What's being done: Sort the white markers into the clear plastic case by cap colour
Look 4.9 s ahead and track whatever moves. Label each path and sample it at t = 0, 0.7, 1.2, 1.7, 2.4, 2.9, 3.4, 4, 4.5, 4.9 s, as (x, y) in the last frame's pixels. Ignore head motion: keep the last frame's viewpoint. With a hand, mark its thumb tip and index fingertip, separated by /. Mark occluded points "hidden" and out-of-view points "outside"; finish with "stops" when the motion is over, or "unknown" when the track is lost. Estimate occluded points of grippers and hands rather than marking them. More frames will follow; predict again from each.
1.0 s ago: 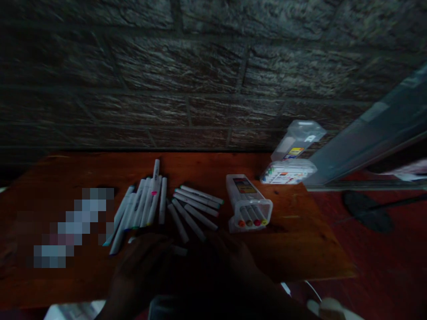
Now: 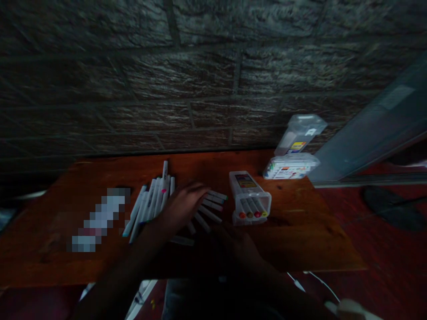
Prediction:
white marker with green ends: (211, 192) (210, 178) (243, 136) (229, 144) (225, 136) (227, 142) (225, 142) (225, 144) stops
left hand: (204, 195)/(212, 192) (202, 179)/(205, 179) (228, 146)/(234, 139) (208, 144)/(212, 142) (195, 133)/(204, 129) (208, 144)/(209, 140) (205, 138)/(209, 140) (208, 142)/(208, 144) (208, 142)/(210, 140) (207, 144)/(211, 139)

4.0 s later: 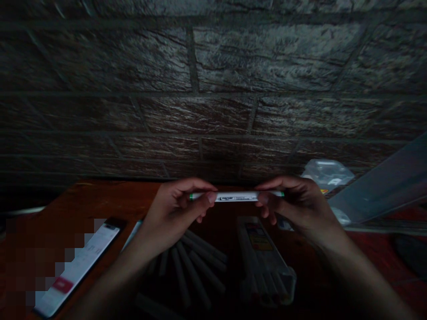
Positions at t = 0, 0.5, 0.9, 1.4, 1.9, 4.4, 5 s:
white marker with green ends: (237, 196) (238, 197) (240, 195) (239, 195) (237, 194) (210, 180) (228, 190)
left hand: (218, 195)/(217, 196) (218, 196)/(220, 192) (217, 199)/(221, 192) (214, 195)/(219, 191) (213, 197)/(215, 190) (195, 175)/(208, 174) (224, 193)/(228, 187)
right hand: (256, 197)/(253, 192) (256, 202)/(255, 192) (258, 199)/(256, 191) (261, 199)/(259, 193) (261, 198)/(261, 191) unknown

